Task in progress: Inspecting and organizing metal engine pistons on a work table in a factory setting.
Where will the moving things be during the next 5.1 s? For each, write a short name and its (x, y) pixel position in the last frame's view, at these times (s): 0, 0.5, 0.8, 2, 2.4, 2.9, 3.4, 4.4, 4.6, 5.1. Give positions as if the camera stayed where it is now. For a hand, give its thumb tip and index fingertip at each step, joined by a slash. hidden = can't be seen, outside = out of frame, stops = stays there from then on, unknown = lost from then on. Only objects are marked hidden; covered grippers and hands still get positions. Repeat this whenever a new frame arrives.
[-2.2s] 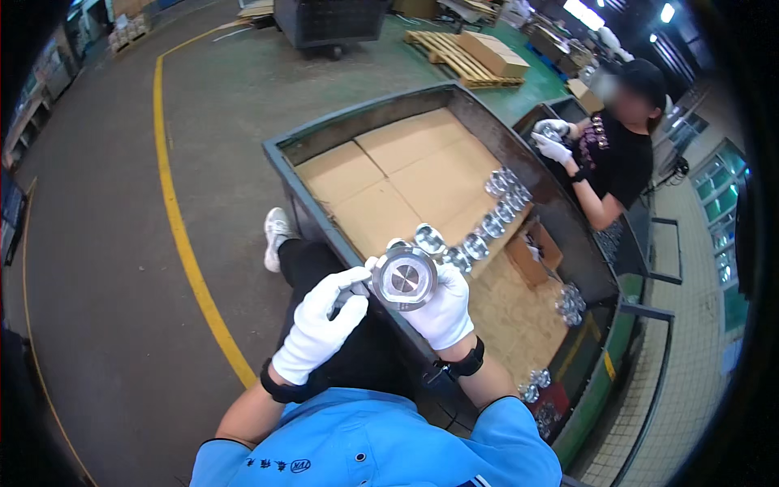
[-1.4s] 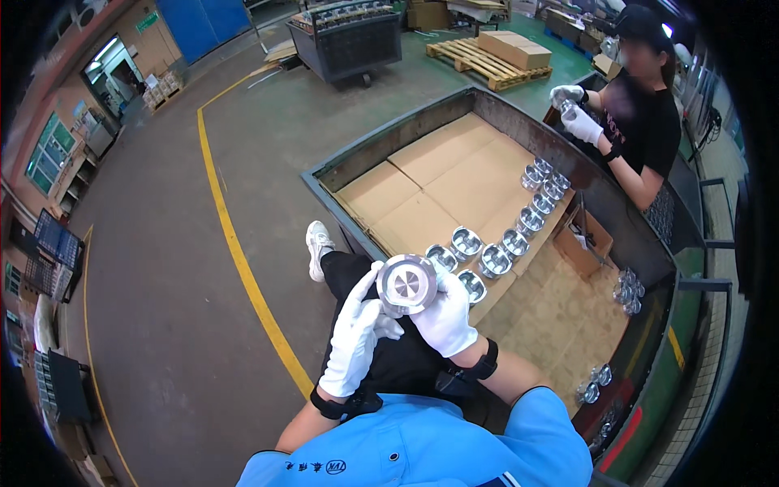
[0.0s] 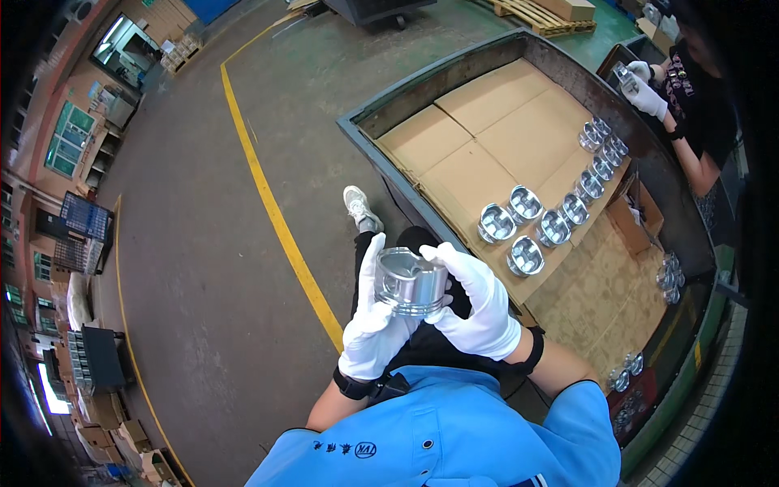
shiny metal piston: (410, 281) (409, 287) (406, 278) (410, 271) (408, 268) (405, 284) (403, 285) (425, 284) (387, 269) (372, 289)
left hand: (386, 313)/(376, 235) (427, 336)/(381, 244) (394, 298)/(392, 240) (359, 266)/(419, 238) (366, 274)/(398, 234) (423, 335)/(368, 241) (413, 326)/(383, 236) (450, 316)/(391, 255) (426, 300)/(345, 241) (374, 333)/(351, 240)
right hand: (432, 303)/(437, 247) (432, 298)/(433, 248) (421, 302)/(432, 246) (419, 293)/(424, 241) (425, 294)/(430, 237) (433, 294)/(423, 259) (431, 298)/(420, 268) (415, 382)/(429, 367) (422, 393)/(423, 368) (416, 332)/(428, 270)

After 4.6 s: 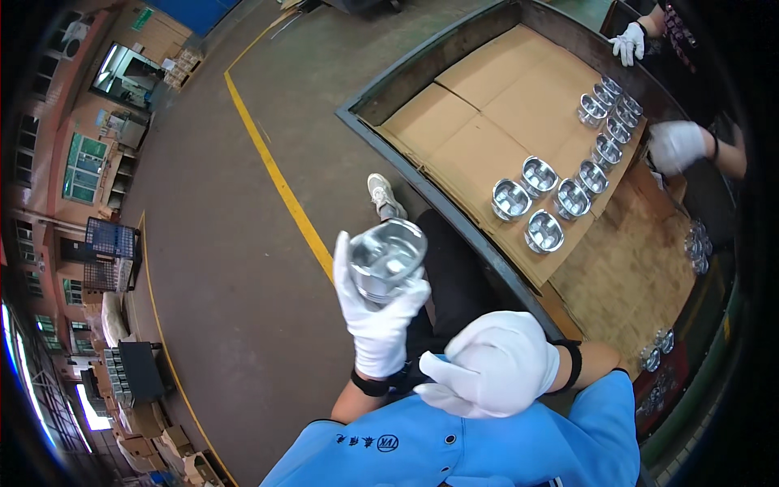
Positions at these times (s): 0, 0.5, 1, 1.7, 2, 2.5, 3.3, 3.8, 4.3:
shiny metal piston: (387, 259) (372, 282) (376, 289) (391, 272) (439, 259) (560, 131) (559, 151) stops
shiny metal piston: (650, 358) (650, 358) (650, 358) (650, 358) (650, 358) (650, 358) (650, 358) (646, 354) (635, 305)
left hand: (432, 288)/(346, 235) (375, 328)/(353, 232) (355, 334)/(380, 233) (412, 318)/(376, 228) (451, 293)/(452, 213) (514, 280)/(508, 246) (509, 280)/(502, 251) stops
right hand: (428, 387)/(426, 362) (420, 324)/(425, 258) (411, 334)/(407, 269) (420, 310)/(429, 224) (463, 280)/(455, 203) (554, 143)/(567, 129) (637, 183)/(644, 176) (638, 355)/(645, 357) (627, 295)/(626, 298)

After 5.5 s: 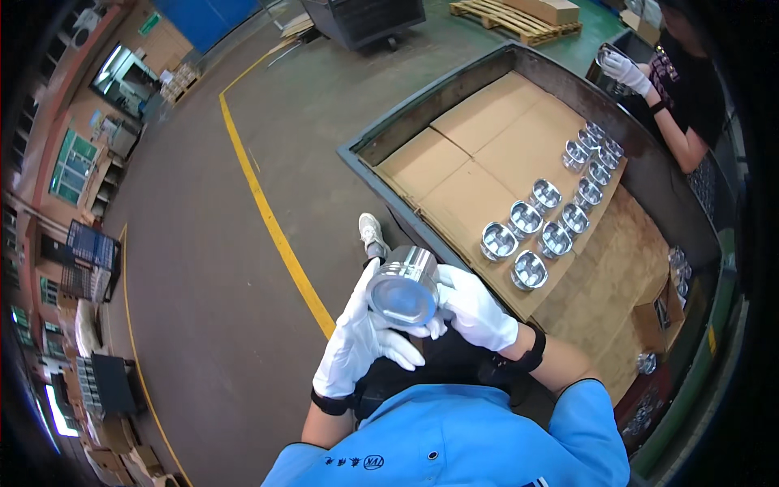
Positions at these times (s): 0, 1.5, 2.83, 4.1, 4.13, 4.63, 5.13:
shiny metal piston: (404, 287) (390, 303) (393, 300) (397, 313) (398, 313) (388, 312) (389, 315)
left hand: (357, 313)/(380, 263) (333, 299)/(389, 258) (390, 329)/(360, 263) (422, 347)/(357, 269) (418, 348)/(363, 269) (390, 330)/(372, 291) (380, 334)/(371, 292)
right hand: (428, 292)/(410, 284) (426, 311)/(416, 269) (417, 312)/(403, 262) (414, 324)/(403, 289) (414, 327)/(404, 289) (411, 319)/(393, 272) (410, 326)/(391, 269)

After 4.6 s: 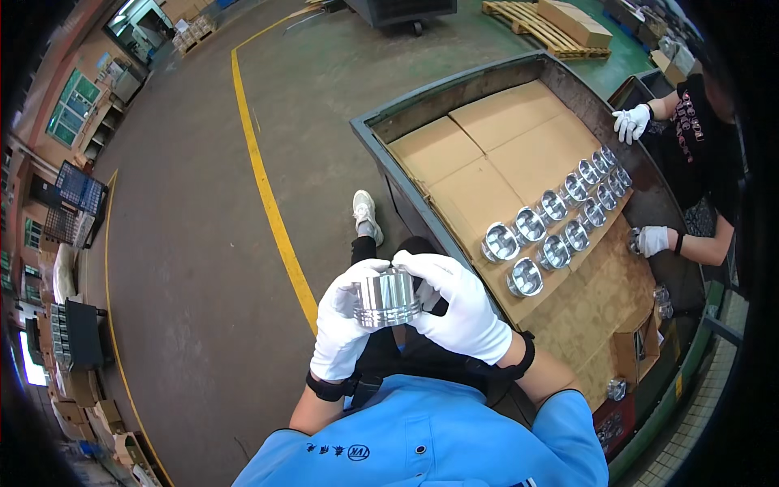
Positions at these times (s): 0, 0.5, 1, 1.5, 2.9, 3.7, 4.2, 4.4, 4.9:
shiny metal piston: (386, 298) (387, 301) (391, 302) (393, 302) (386, 295) (468, 268) (487, 275) stops
small cardboard tool box: (637, 347) (637, 347) (637, 347) (637, 347) (637, 347) (637, 347) (637, 347) (625, 326) (591, 328)
left hand: (386, 318)/(371, 274) (377, 321)/(371, 274) (397, 324)/(374, 283) (404, 315)/(354, 259) (373, 337)/(357, 249) (450, 279)/(465, 227) (467, 269)/(494, 250) (471, 272)/(486, 239) (468, 271)/(491, 246)
right hand: (410, 309)/(401, 258) (409, 317)/(402, 254) (409, 315)/(403, 249) (422, 305)/(403, 280) (406, 320)/(411, 249) (654, 337)/(665, 327) (620, 348)/(621, 346) (600, 345)/(599, 343) (596, 339)/(592, 331)

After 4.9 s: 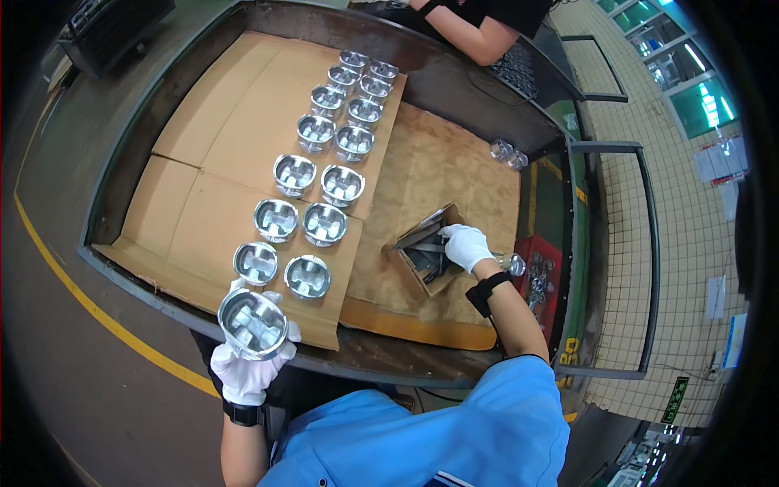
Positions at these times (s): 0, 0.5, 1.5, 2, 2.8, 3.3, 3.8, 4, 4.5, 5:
shiny metal piston: (253, 324) (259, 315) (278, 301) (275, 290) (221, 333) (222, 334) (223, 332) (221, 326) (236, 349) (252, 353)
small metal deburring blade: hidden hidden hidden (449, 266) (242, 410) (244, 397) (270, 390) (357, 263) (454, 260) hidden
long dark metal file: (420, 228) (438, 220) stops
left hand: (229, 347)/(244, 284) (227, 347)/(264, 288) (235, 345)/(263, 286) (211, 314)/(268, 299) (166, 389)/(204, 375) (164, 387)/(201, 366) (165, 382)/(198, 363) (161, 383)/(198, 356) (179, 421)/(185, 355) (202, 433)/(181, 356)
right hand: (451, 242)/(442, 237) (455, 224)/(452, 222) (448, 243)/(448, 243) (467, 253)/(475, 252) (281, 400)/(237, 404) (286, 386)/(241, 390) (306, 379)/(254, 385) (390, 281)/(367, 252) (467, 246)/(467, 230) (420, 240)/(427, 231)

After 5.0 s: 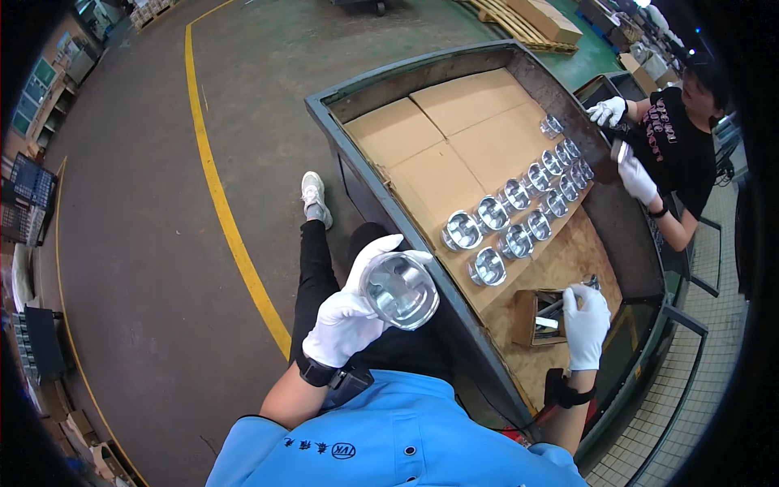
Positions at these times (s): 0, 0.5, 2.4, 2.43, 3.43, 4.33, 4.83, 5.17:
shiny metal piston: (399, 290) (378, 274) (432, 196) stops
shiny metal piston: (579, 369) (579, 369) (579, 369) (579, 369) hidden (593, 345) (486, 279) (391, 278)
left hand: (370, 307)/(399, 237) (339, 274)/(400, 250) (429, 308)/(439, 272) (435, 309)/(447, 272) (464, 307)/(471, 293) (460, 305)/(470, 288) (464, 316)/(469, 243) (409, 315)/(370, 237)
right hand: (570, 292)/(576, 289) (496, 280)/(498, 265) (462, 192)/(465, 185) (473, 196)/(476, 191) (604, 272)/(605, 269) (590, 351)/(589, 347) (524, 283)/(508, 261) (432, 266)/(402, 249)

